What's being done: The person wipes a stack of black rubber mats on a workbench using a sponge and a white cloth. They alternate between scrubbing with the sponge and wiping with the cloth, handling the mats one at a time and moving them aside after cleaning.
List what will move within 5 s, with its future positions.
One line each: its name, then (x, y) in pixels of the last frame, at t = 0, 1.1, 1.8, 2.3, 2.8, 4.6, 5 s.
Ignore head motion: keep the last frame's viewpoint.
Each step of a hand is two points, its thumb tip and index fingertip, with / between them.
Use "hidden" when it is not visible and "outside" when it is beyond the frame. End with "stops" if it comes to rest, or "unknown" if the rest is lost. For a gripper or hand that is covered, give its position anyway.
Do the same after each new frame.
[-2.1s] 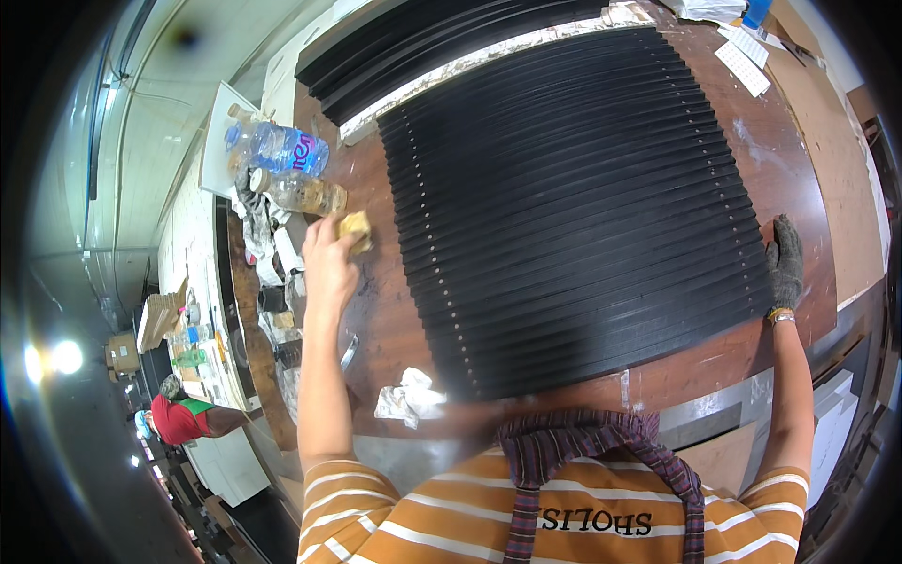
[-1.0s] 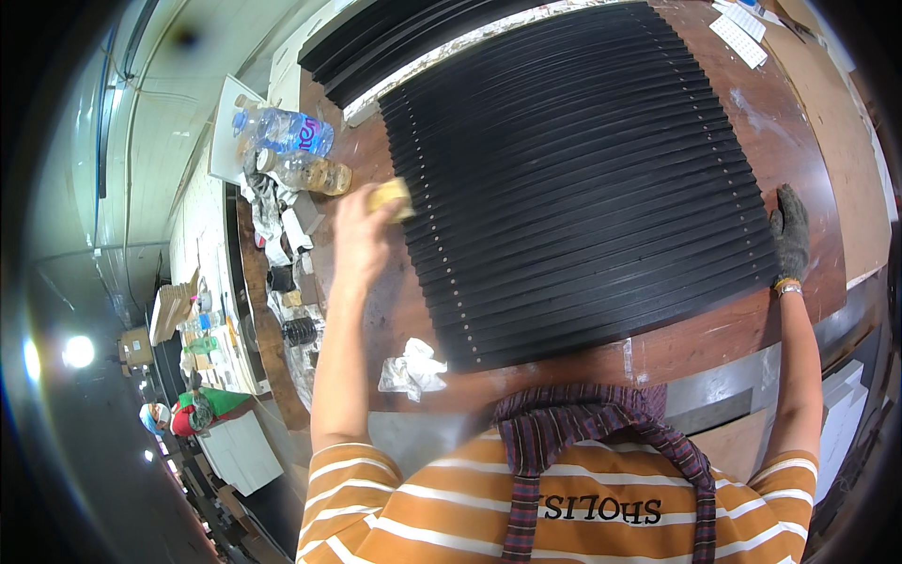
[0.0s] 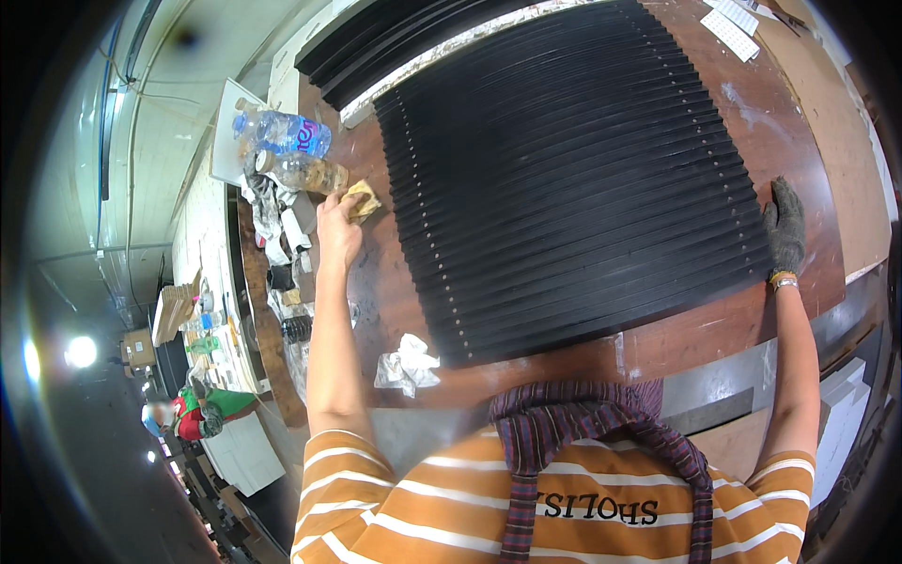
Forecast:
yellow sponge: (361, 200) (370, 280) (522, 278) (453, 298) (497, 278) (682, 240) (703, 257)
left hand: (359, 218)/(370, 193) (361, 300)/(372, 280) (499, 304)/(520, 290) (430, 322)/(448, 307) (479, 298)/(506, 284) (677, 258)/(695, 236) (684, 281)/(704, 256)

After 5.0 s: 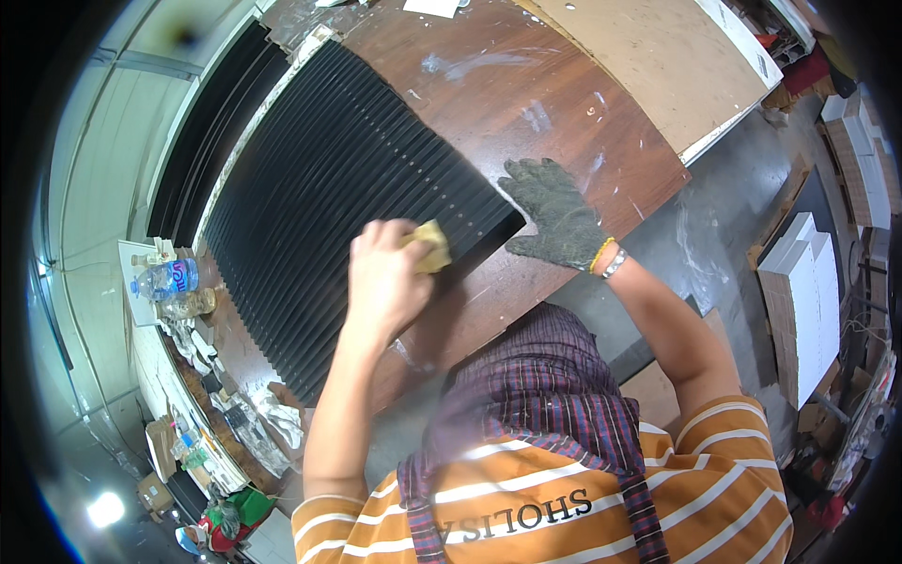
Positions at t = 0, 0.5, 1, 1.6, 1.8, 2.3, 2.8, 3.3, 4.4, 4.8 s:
yellow sponge: (427, 247) (436, 262) (352, 344) (357, 321) (292, 395) (298, 378) (324, 341) (295, 359) (374, 248) (308, 309)
left hand: (415, 277)/(426, 246) (438, 286)/(449, 256) (356, 370)/(349, 348) (356, 346)/(358, 324) (300, 409)/(296, 390) (304, 385)/(307, 373) (313, 353)/(327, 347) (284, 369)/(300, 363) (360, 264)/(379, 250) (296, 321)/(310, 314)
right hand: (512, 244)/(501, 179) (509, 239)/(502, 177) (522, 230)/(504, 170) (510, 230)/(493, 162) (509, 231)/(492, 164) (518, 218)/(527, 161) (519, 212)/(560, 177) (518, 210)/(557, 176) (511, 214)/(548, 183) (520, 211)/(550, 181)

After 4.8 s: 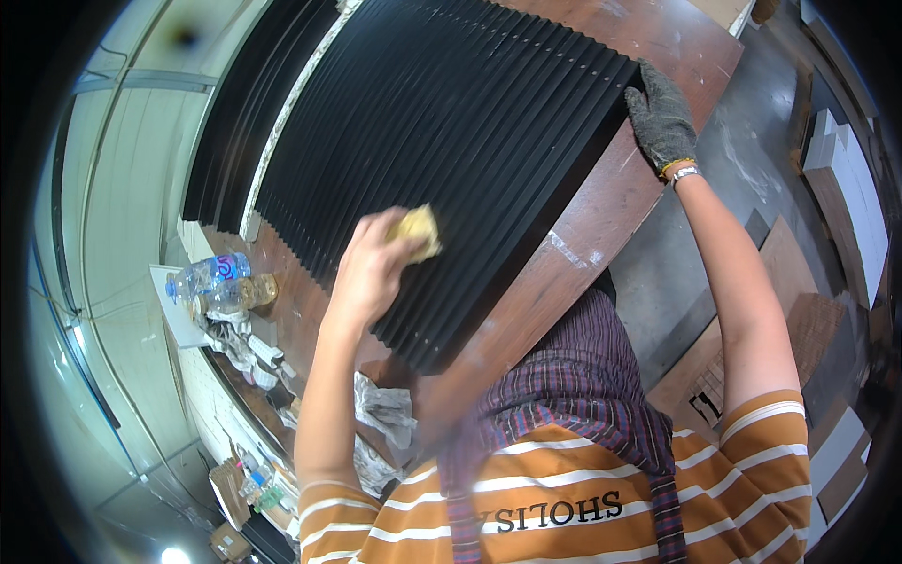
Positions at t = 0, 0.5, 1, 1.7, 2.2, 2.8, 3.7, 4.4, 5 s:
yellow sponge: (416, 234) (357, 330) (357, 356) (373, 376) (377, 354) (288, 298) (264, 258) (350, 455) (350, 454)
white stained cloth: (385, 407) (385, 407) (385, 407) (385, 407) (385, 407) (385, 407) (385, 407) (385, 407) (364, 410)
left hand: (400, 256)/(420, 240) (357, 358)/(366, 334) (359, 367)/(367, 349) (387, 385)/(391, 368) (384, 365)/(391, 348) (305, 314)/(299, 292) (285, 271)/(276, 253) (368, 450)/(353, 453) (383, 407)/(368, 402)
right hand: (627, 91)/(642, 63) (637, 82)/(650, 57) (641, 79)/(654, 54) (642, 76)/(655, 52) (648, 85)/(654, 54) (656, 96)/(662, 64) (666, 99)/(669, 69) (657, 80)/(656, 50) (650, 94)/(655, 61)

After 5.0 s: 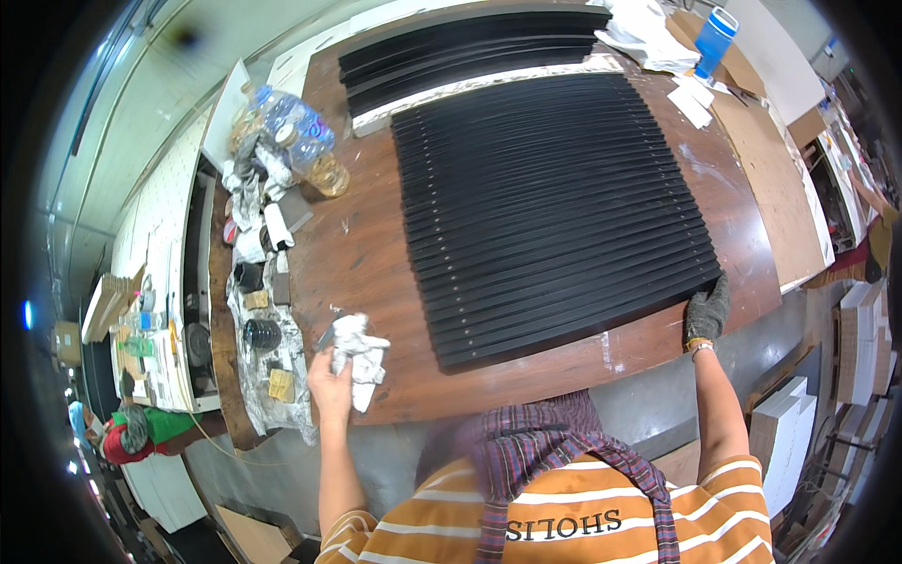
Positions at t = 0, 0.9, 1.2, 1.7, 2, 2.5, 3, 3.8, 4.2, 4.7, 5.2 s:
white stained cloth: (358, 357) (659, 206) (689, 196) (721, 243) (664, 255) (491, 335) (698, 225) (658, 183) (636, 189) (618, 187) (513, 207)
left hand: (347, 363)/(336, 349) (603, 211)/(625, 205) (639, 210)/(642, 201) (679, 254)/(695, 242) (582, 273)/(591, 273) (422, 356)/(428, 355) (679, 243)/(689, 230) (625, 185)/(627, 172) (592, 206)/(606, 192) (586, 200)/(592, 185) (472, 229)/(466, 215)
right hand: (703, 291)/(723, 274) (682, 296)/(697, 244) (681, 296)/(699, 241) (676, 295)/(689, 246) (678, 293)/(695, 242) (682, 284)/(696, 235) (671, 264)/(684, 219) (668, 265)/(685, 222) (669, 265)/(683, 223) (664, 193)/(675, 169) (658, 185)/(668, 163)

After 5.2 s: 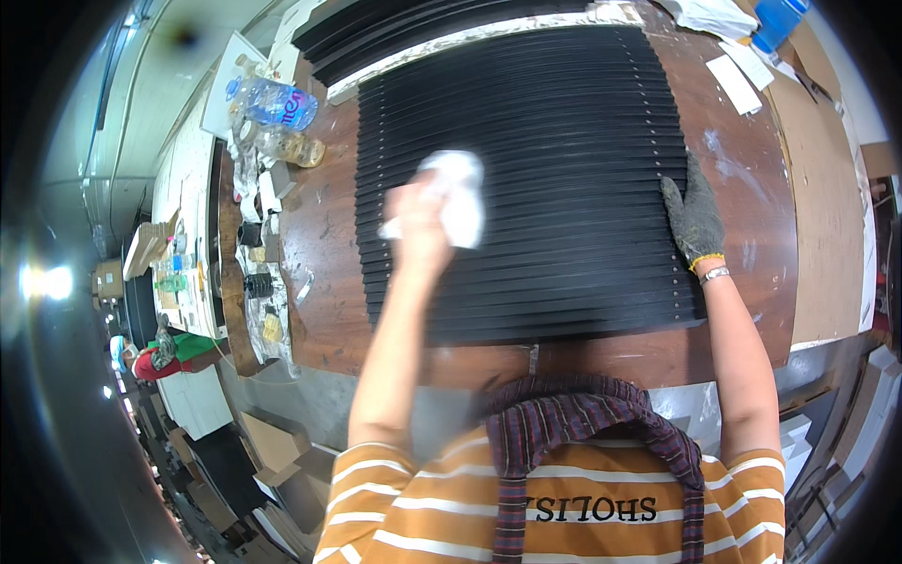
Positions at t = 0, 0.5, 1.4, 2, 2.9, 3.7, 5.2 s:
white stained cloth: (448, 199) (527, 242) (433, 266) (609, 283) (560, 280) (543, 314) (402, 253)
left hand: (428, 207)/(426, 190) (475, 249)/(484, 233) (432, 283)/(435, 267) (592, 290)/(619, 278) (567, 294)/(575, 274) (534, 328)/(548, 320) (375, 261)/(365, 227)
right hand: (663, 179)/(687, 152) (669, 175)/(692, 150) (669, 170)/(692, 145) (673, 191)/(698, 158) (662, 225)/(687, 185) (625, 332)/(643, 255) (579, 337)/(595, 254)

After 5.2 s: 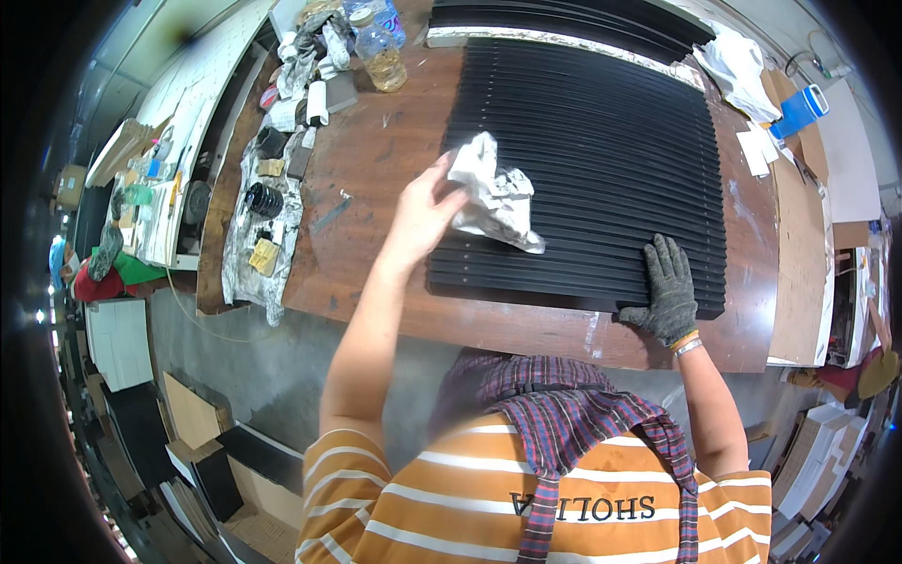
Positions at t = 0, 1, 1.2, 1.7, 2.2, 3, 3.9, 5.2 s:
white stained cloth: (493, 195) (507, 201) (528, 192) (600, 152) (571, 153) (693, 145) (611, 69) (470, 31)
left hand: (463, 193)/(456, 158) (462, 183)/(466, 174) (514, 132)/(519, 130) (588, 113)/(586, 98) (564, 139)/(578, 125) (677, 139)/(691, 146) (594, 87)/(602, 69) (473, 39)/(468, 47)
right hand: (619, 319)/(649, 246) (620, 320)/(648, 248) (616, 319)/(645, 248) (613, 315)/(639, 248) (689, 242)/(719, 197) (677, 171)/(702, 152) (679, 171)/(702, 153) (673, 104)/(687, 89)

